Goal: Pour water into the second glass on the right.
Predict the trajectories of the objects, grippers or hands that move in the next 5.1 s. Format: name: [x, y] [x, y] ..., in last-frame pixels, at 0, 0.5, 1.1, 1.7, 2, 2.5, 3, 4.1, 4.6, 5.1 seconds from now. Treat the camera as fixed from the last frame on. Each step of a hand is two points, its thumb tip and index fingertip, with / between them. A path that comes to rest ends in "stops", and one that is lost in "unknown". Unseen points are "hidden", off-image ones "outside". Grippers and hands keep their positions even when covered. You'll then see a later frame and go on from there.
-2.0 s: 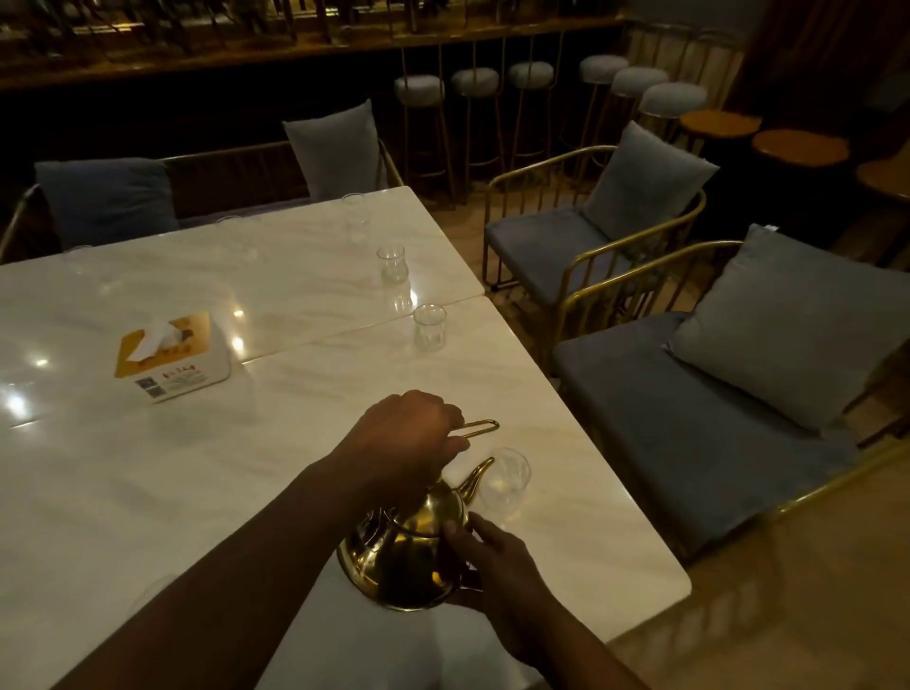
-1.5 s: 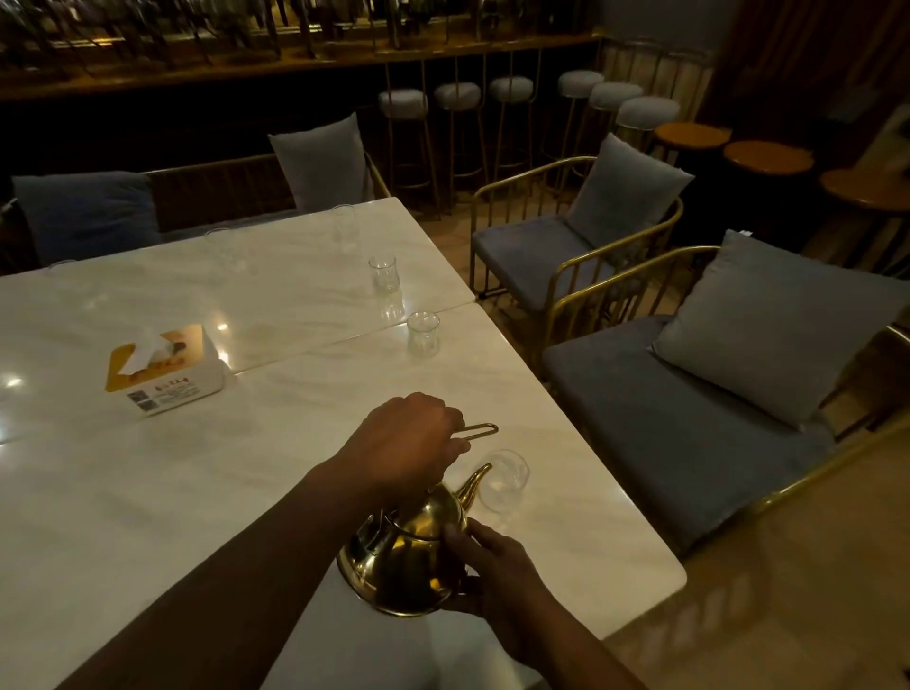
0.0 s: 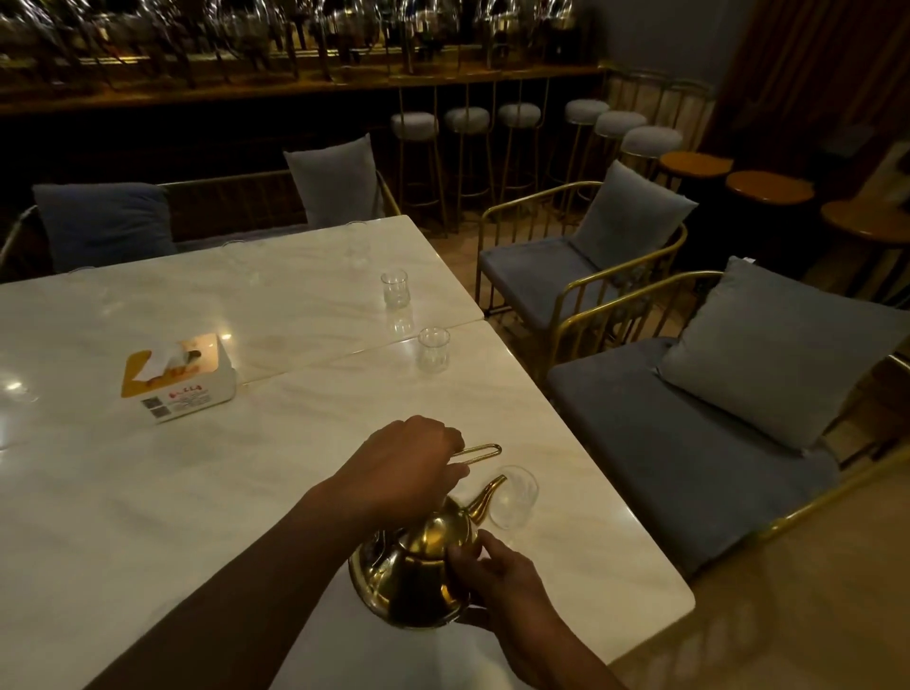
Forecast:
gold metal kettle: [418, 561] [422, 539] [450, 391] [500, 341] [489, 347] [475, 354] [470, 351] [479, 340] stops
left hand: [473, 459]/[467, 446] [458, 447]/[456, 429] [453, 318]/[447, 285] [478, 279]/[458, 257] [466, 290]/[449, 270] [449, 294]/[433, 283] [438, 295]/[428, 298] [445, 274]/[433, 276] [444, 272]/[433, 276] [447, 279]/[431, 279]
right hand: [446, 553]/[448, 549] [440, 530]/[464, 492] [461, 389]/[475, 358] [501, 361]/[493, 321] [496, 363]/[490, 328] [482, 359]/[465, 331] [476, 356]/[457, 336] [488, 340]/[461, 333] stops

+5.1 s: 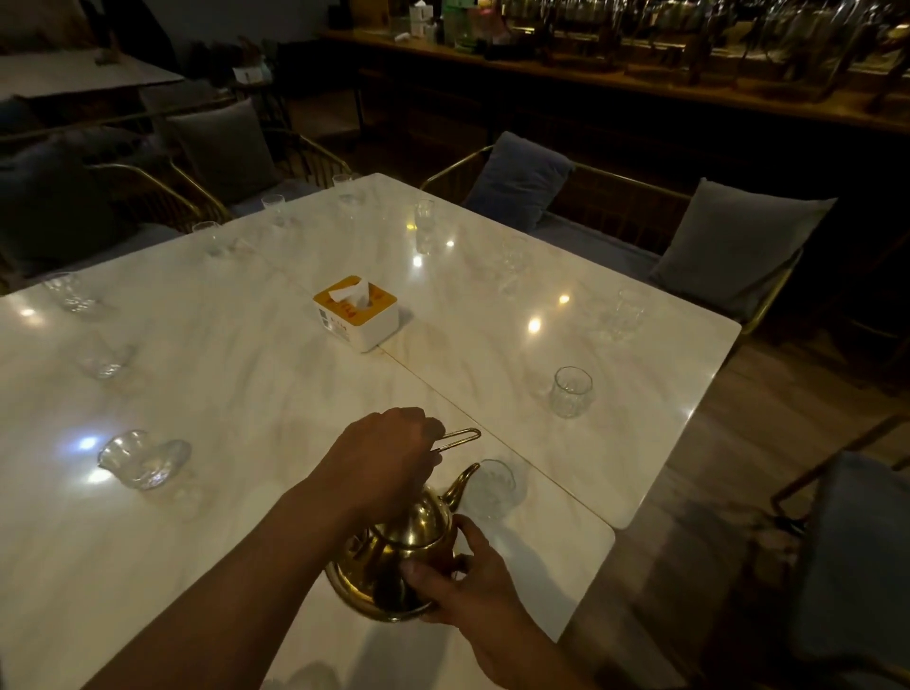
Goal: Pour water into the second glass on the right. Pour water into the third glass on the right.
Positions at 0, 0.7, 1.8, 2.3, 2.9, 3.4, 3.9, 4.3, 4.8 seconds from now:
gold metal kettle: [392, 551] [417, 503] [542, 396] [538, 399] [537, 401] [539, 399] [541, 398] [544, 398] [557, 389]
left hand: [446, 448]/[446, 428] [441, 415]/[450, 384] [578, 320]/[573, 317] [581, 320]/[575, 319] [582, 317]/[574, 315] [585, 313]/[577, 313] [586, 310]/[576, 312] [578, 320]/[571, 312] [565, 331]/[563, 318]
right hand: [399, 574]/[440, 509] [412, 530]/[467, 460] [550, 408]/[556, 385] [551, 408]/[550, 393] [551, 413]/[550, 398] [553, 411]/[549, 398] [555, 409]/[550, 397] [556, 412]/[553, 390] [553, 406]/[569, 366]

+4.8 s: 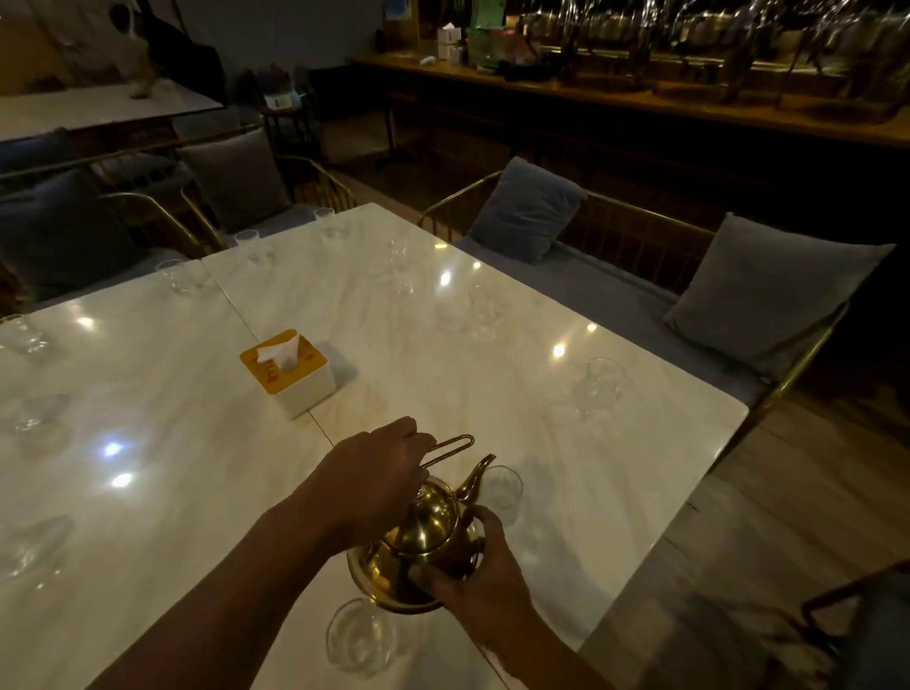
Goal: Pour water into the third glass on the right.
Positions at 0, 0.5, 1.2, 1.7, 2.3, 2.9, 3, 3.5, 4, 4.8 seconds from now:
gold metal kettle: [415, 543] [469, 471] [589, 379] [601, 373] [581, 387] [585, 379] stops
left hand: [431, 466]/[440, 441] [476, 403]/[482, 370] [605, 312]/[604, 289] [617, 313]/[615, 297] [618, 309]/[611, 302] [629, 298]/[620, 294] [631, 297]/[622, 292] [631, 294]/[621, 291] [634, 293]/[623, 291] [637, 292]/[627, 287]
right hand: [405, 570]/[458, 495] [470, 495]/[517, 428] [585, 402]/[604, 361] [605, 390]/[612, 359] [590, 401]/[588, 386] [598, 390]/[587, 380] stops

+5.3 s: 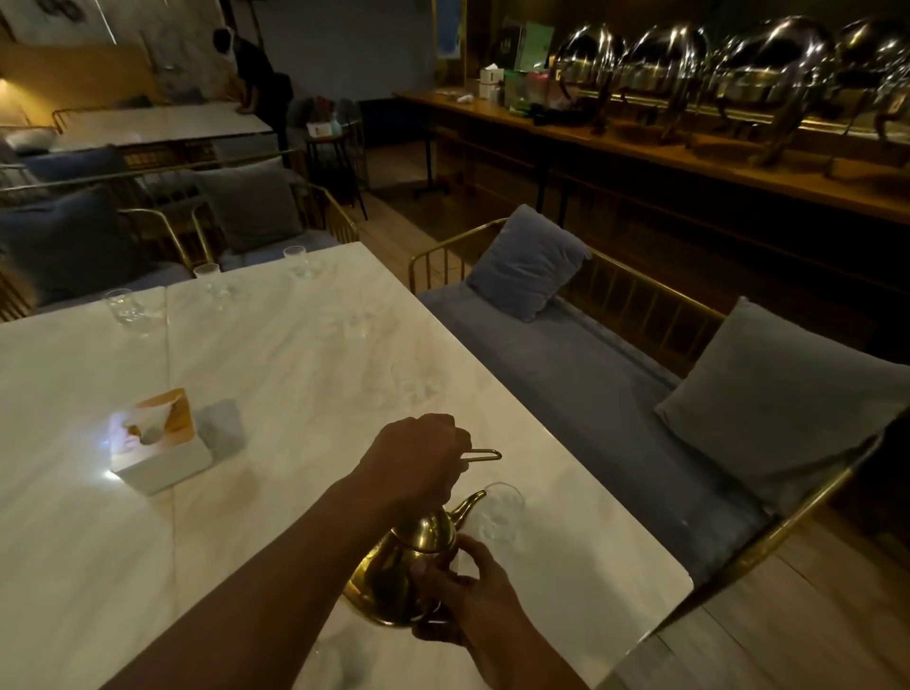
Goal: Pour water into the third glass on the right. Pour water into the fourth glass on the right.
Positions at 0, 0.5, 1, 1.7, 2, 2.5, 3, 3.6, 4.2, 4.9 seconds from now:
gold metal kettle: [404, 563] [412, 561] [419, 483] [456, 401] [461, 401] [452, 393] [457, 383] stops
left hand: [471, 453]/[471, 438] [427, 485]/[435, 452] [421, 410]/[423, 367] [435, 360]/[420, 335] [434, 358]/[418, 342] [429, 355]/[409, 339] [425, 335]/[409, 331] [418, 311]/[406, 316] stops
right hand: [408, 584]/[438, 540] [409, 589]/[458, 511] [426, 513]/[458, 440] [463, 424]/[445, 377] [468, 420]/[455, 373] [453, 400]/[440, 370] [457, 373]/[436, 373] [448, 370]/[430, 377] [447, 364]/[429, 381] [448, 368]/[433, 385]

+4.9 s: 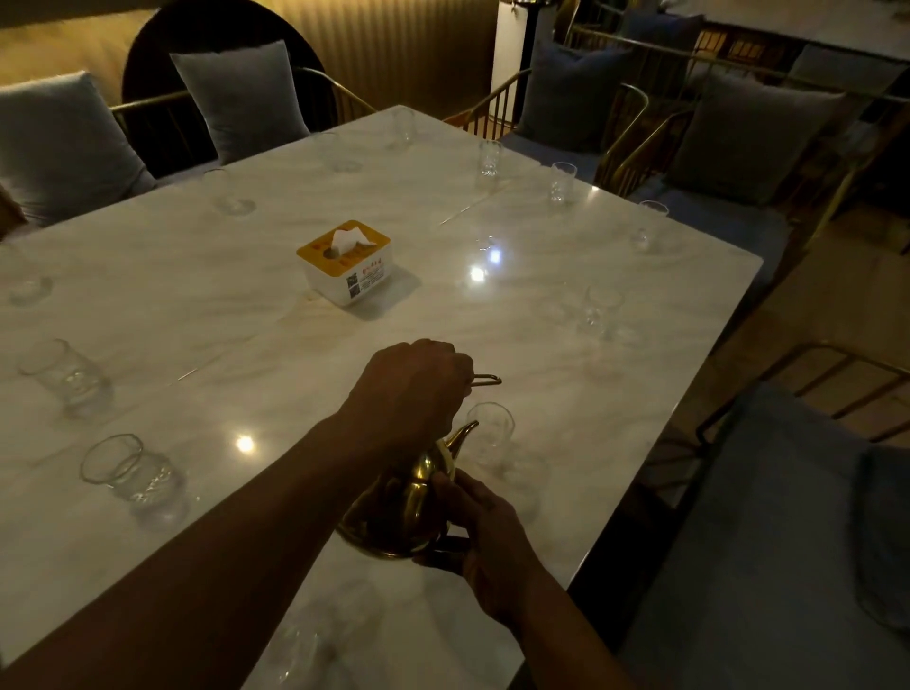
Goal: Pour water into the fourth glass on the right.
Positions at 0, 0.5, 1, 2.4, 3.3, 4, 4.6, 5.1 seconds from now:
gold metal kettle: [400, 498] [397, 497] [395, 499] [582, 305] [600, 309] stops
left hand: [472, 378]/[466, 372] [467, 375]/[465, 366] [435, 401]/[442, 378] [586, 249]/[583, 229] [631, 238]/[627, 233] [632, 230]/[629, 224] [640, 225]/[637, 219] [644, 223]/[642, 215]
right hand: [438, 480]/[435, 469] [434, 480]/[431, 470] [422, 494]/[441, 467] [587, 310]/[589, 293] [615, 309]/[603, 308] [611, 300]/[592, 312] [616, 295]/[592, 313] [618, 291]/[591, 311]

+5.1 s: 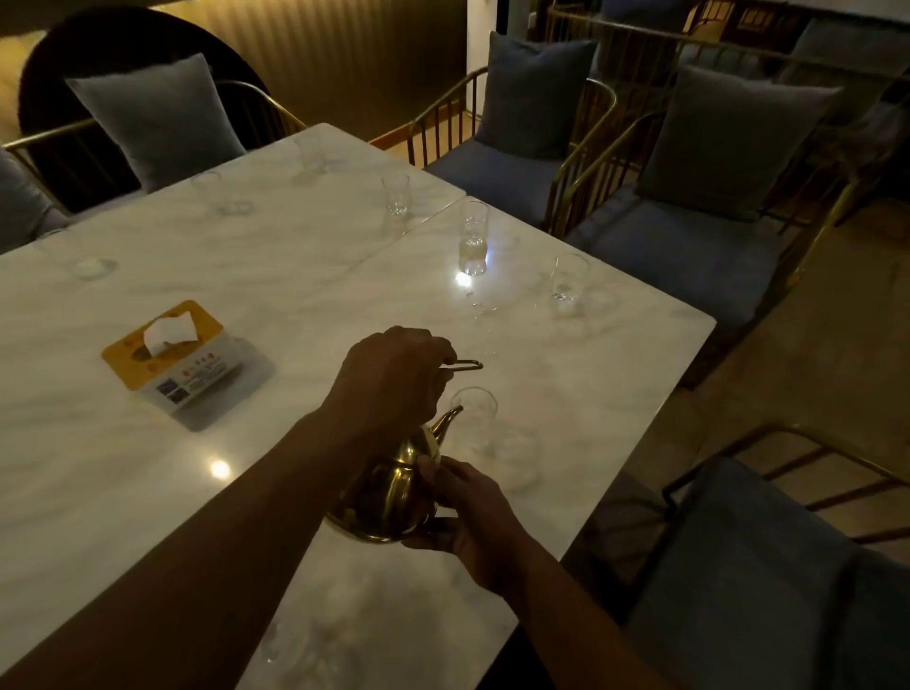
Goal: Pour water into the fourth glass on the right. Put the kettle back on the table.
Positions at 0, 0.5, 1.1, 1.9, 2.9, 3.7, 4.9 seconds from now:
gold metal kettle: [385, 485] [384, 486] [384, 485] [397, 483] [430, 378] [569, 253] [641, 298]
left hand: [451, 366]/[457, 348] [450, 363]/[456, 345] [450, 363]/[454, 345] [424, 397]/[427, 354] [430, 265]/[446, 266] [524, 202]/[519, 201] [655, 293]/[605, 320]
right hand: [419, 462]/[415, 462] [416, 460]/[412, 465] [418, 461]/[414, 464] [424, 475]/[440, 446] [456, 280]/[426, 278] [544, 214]/[523, 201] [636, 287]/[612, 290]

